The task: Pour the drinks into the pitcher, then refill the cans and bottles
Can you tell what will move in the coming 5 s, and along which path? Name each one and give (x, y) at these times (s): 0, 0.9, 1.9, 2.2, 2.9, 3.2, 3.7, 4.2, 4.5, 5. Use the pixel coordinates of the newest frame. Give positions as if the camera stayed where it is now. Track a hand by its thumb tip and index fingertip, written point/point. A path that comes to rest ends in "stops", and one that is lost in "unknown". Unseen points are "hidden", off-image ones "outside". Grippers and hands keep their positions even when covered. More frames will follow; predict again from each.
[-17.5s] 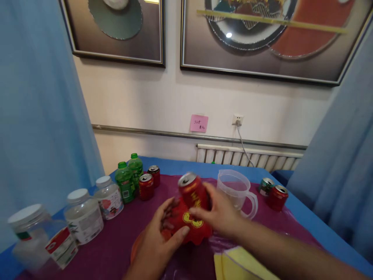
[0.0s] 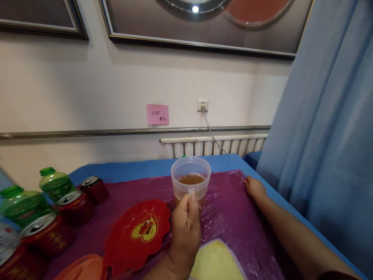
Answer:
clear plastic pitcher: (191, 183) (197, 192) (196, 197) (197, 199) (196, 198) (195, 198) (196, 197) (196, 200) (202, 206) (202, 206)
orange pitcher lid: (82, 270) (82, 270) (82, 270) (82, 270) (82, 270) (82, 270) (82, 270) (82, 270) (82, 270) outside
purple plastic sheet: (166, 245) (162, 253) (153, 262) (155, 260) (156, 263) stops
left hand: (195, 194)/(196, 214) (195, 202)/(194, 223) (185, 219)/(186, 238) (186, 219)/(185, 240) (181, 217)/(180, 237) (181, 215)/(179, 236) (183, 204)/(182, 222) (203, 213)/(209, 223) (186, 264)/(188, 237) outside
right hand: (244, 184)/(246, 181) (256, 182)/(259, 181) (316, 273)/outside (320, 276)/outside (334, 275)/outside (322, 262)/(322, 267) outside (244, 276)/outside outside outside

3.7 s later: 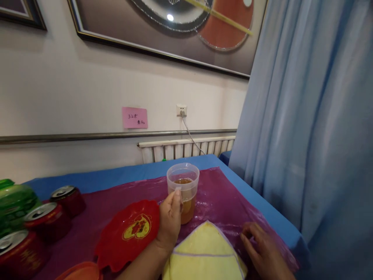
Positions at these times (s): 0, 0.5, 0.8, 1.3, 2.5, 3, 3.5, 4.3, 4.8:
clear plastic pitcher: (184, 192) (184, 195) (189, 199) (189, 199) (189, 199) (189, 199) (189, 199) (193, 200) (196, 201)
orange pitcher lid: (80, 273) (80, 273) (80, 273) outside (187, 167) (183, 174) (180, 180) (185, 182) (188, 183)
left hand: (179, 190)/(178, 207) (194, 197)/(198, 205) (185, 234)/(183, 217) outside (127, 267)/(134, 257) (122, 265)/(131, 259) (124, 267)/(134, 262) (126, 263)/(135, 261) (124, 259)/(132, 254)
right hand: (243, 235)/(241, 241) (225, 235)/(225, 242) (217, 252)/(217, 257) outside (171, 165)/(183, 159) unknown

